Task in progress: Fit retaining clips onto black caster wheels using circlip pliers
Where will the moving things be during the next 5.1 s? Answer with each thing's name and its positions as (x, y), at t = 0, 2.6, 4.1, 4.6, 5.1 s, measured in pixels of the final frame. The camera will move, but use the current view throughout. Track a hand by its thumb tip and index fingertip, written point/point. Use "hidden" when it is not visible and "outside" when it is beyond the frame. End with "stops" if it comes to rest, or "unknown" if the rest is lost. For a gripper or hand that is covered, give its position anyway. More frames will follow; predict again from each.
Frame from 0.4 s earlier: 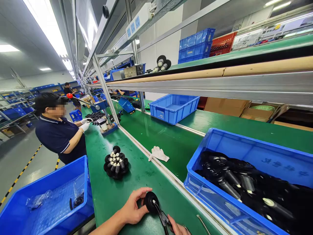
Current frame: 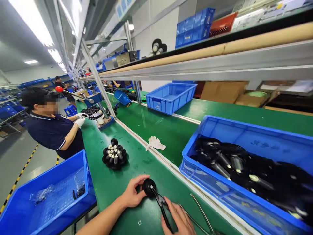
black circlip pliers: (162, 204) (160, 204) (156, 209) stops
black caster wheel: (149, 187) (147, 189) (142, 190) (143, 189) (144, 188)
left hand: (149, 193)/(149, 178) (143, 193)/(144, 179) (139, 190)/(139, 179) (142, 189)/(142, 177) (141, 187)/(140, 175)
right hand: (164, 214)/(164, 198) (164, 216)/(162, 199) (168, 221)/(158, 199) stops

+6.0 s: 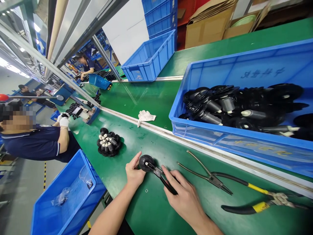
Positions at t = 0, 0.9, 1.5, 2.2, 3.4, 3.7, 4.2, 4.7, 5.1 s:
black circlip pliers: (160, 175) (159, 175) (160, 174) (160, 174) (160, 175) (159, 175) (159, 175) (163, 169) (173, 163)
black caster wheel: (146, 163) (146, 163) (146, 160) (147, 161) (146, 161) (147, 161) (148, 162) (146, 159) (169, 108)
left hand: (148, 164)/(142, 153) (147, 164)/(143, 153) (148, 163)/(143, 151) (148, 163)/(144, 152) (147, 162)/(142, 150) (147, 162)/(143, 150) (147, 163)/(143, 150) (149, 162)/(142, 149) (182, 110)/(160, 99)
right hand: (170, 181)/(161, 166) (169, 181)/(159, 167) (168, 181)/(161, 166) (168, 181)/(160, 167) (163, 180)/(159, 166) (164, 180)/(158, 166) (165, 182)/(158, 167) (166, 179)/(163, 162) (169, 174)/(171, 157)

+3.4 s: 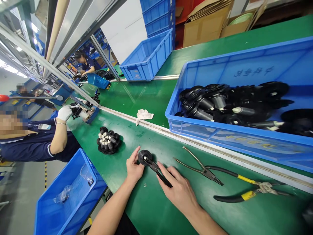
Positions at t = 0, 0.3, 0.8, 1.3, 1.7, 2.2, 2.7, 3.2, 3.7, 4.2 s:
black circlip pliers: (157, 170) (157, 170) (157, 170) (161, 164) (170, 158) (171, 157) (167, 161) (157, 156) (154, 154) (153, 155)
black caster wheel: (145, 157) (145, 158) (146, 158) (145, 156) (164, 106) (186, 95) stops
left hand: (146, 159)/(141, 147) (146, 159)/(141, 147) (146, 160)/(142, 147) (148, 158)/(140, 146) (176, 108)/(157, 98) (137, 173)/(132, 159) (160, 214)/(165, 203) outside outside outside
right hand: (161, 175)/(157, 162) (161, 175)/(156, 162) (163, 176)/(156, 162) (163, 173)/(161, 158) (166, 168)/(168, 153) (165, 166)/(167, 153) (161, 167)/(164, 156) (155, 170)/(158, 154) (152, 169)/(156, 154) (151, 165)/(154, 152)

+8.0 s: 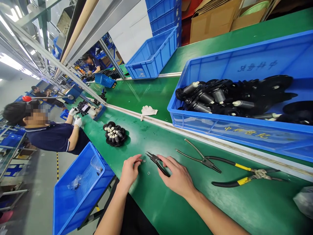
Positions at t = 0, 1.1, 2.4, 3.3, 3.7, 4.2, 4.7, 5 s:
black circlip pliers: (156, 161) (152, 171) (153, 171) (157, 158) (159, 157) (159, 160) stops
black caster wheel: hidden hidden hidden (120, 136) (121, 131) (148, 153) (149, 149) (146, 151)
left hand: (139, 162)/(143, 156) (139, 164)/(134, 151) (139, 162)/(132, 151) (121, 142)/(123, 140) (123, 134)/(118, 127) (147, 155)/(140, 146) (146, 154)/(142, 140) (146, 153)/(137, 143)
right hand: (161, 167)/(157, 156) (161, 173)/(151, 165) (161, 172)/(152, 162) (161, 164)/(160, 150) (162, 163)/(161, 150) (166, 166)/(160, 153) stops

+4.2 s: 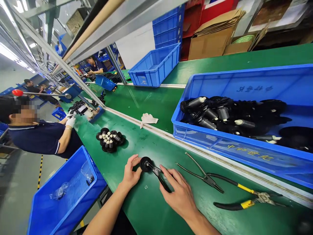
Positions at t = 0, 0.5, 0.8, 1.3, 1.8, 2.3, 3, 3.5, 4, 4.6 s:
left hand: (144, 166)/(138, 156) (143, 164)/(141, 149) (143, 163)/(135, 152) (142, 167)/(137, 153) (141, 167)/(139, 154) (139, 168)/(138, 156) (140, 167)/(139, 161) (138, 167)/(139, 161) (141, 165)/(136, 158) (144, 166)/(137, 157)
right hand: (165, 180)/(160, 166) (165, 180)/(163, 165) (165, 179)/(162, 165) (165, 181)/(160, 167) (165, 182)/(160, 167) (165, 182)/(159, 168) (166, 183)/(157, 170) (168, 185)/(156, 171) (164, 187)/(157, 170) (163, 186)/(159, 171)

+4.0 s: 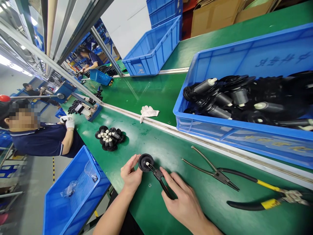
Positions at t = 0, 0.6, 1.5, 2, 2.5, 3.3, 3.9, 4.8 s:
black circlip pliers: (159, 176) (160, 177) (159, 175) (159, 176) (160, 175) (164, 173) (179, 164) (180, 164)
black caster wheel: (146, 163) (145, 162) (146, 162) (147, 163) (148, 163) (149, 157) (237, 87) (237, 87)
left hand: (143, 163)/(136, 156) (146, 163)/(138, 154) (142, 161)/(137, 151) (142, 162)/(138, 151) (142, 162)/(139, 152) (148, 159)/(140, 143) (199, 103)/(173, 91) (139, 180)/(142, 169)
right hand: (169, 185)/(160, 168) (167, 183)/(162, 169) (167, 184)/(159, 167) (167, 184)/(160, 167) (168, 184)/(161, 166) (165, 184)/(162, 163) (172, 171)/(172, 155) (174, 174)/(173, 159)

